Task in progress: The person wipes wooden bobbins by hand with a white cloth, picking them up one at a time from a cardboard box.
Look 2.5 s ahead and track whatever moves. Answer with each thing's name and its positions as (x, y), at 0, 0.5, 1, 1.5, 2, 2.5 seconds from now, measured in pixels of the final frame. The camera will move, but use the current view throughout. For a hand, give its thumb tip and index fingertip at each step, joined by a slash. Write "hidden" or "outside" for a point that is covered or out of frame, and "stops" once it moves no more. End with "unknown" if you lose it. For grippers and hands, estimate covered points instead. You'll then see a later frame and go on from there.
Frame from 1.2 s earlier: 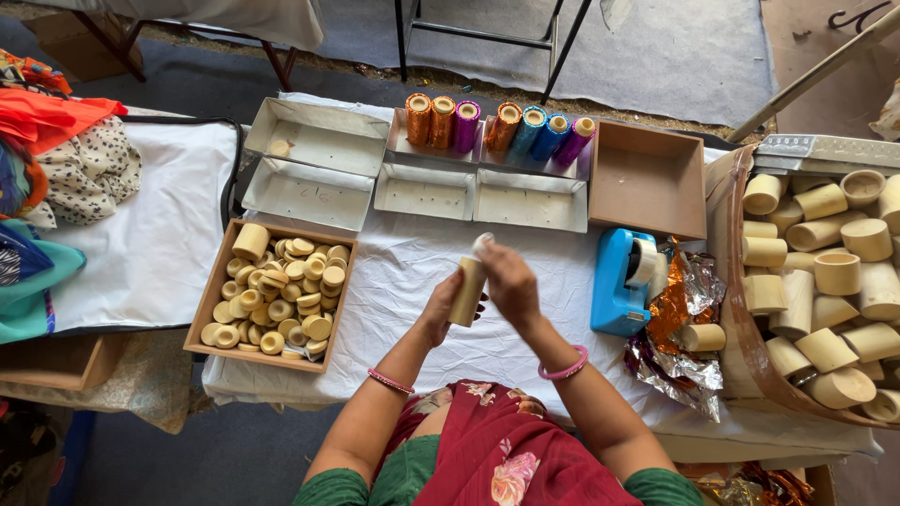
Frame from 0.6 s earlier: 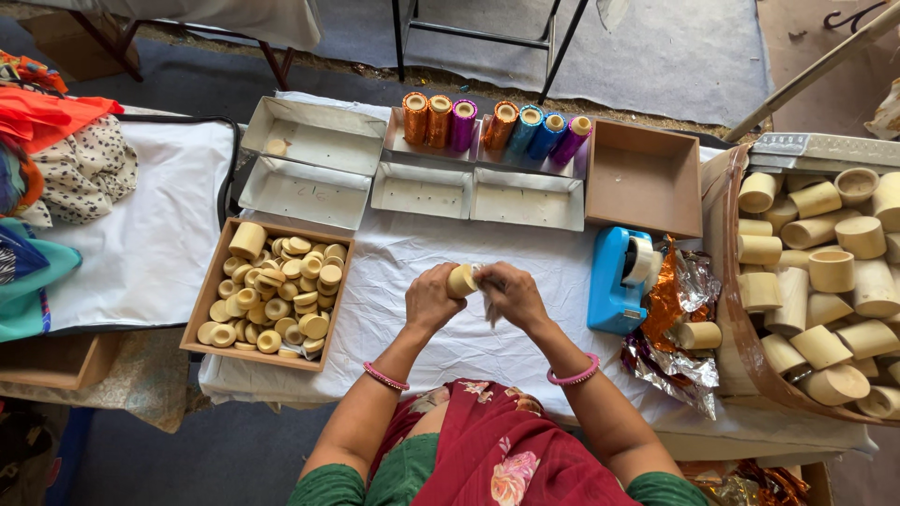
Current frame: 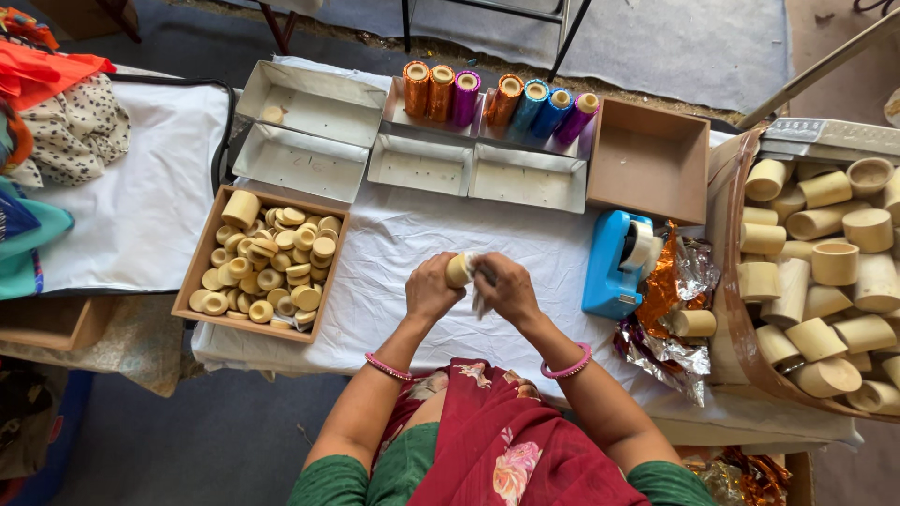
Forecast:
wooden bobbin: (456, 273) (454, 275) (441, 283) (444, 288) (481, 278) (482, 274)
small white cloth: (477, 285) (477, 288) (456, 298) (462, 280) (504, 295) (520, 266)
left hand: (460, 286)/(457, 260) (454, 285)/(452, 260) (441, 293)/(444, 269) (445, 301)/(450, 274) (481, 288)/(480, 262) (500, 286)/(480, 250)
right hand: (476, 270)/(476, 259) (472, 278)/(469, 268) (450, 293)/(448, 283) (463, 294)/(460, 285) (499, 292)/(496, 282) (520, 257)/(520, 237)

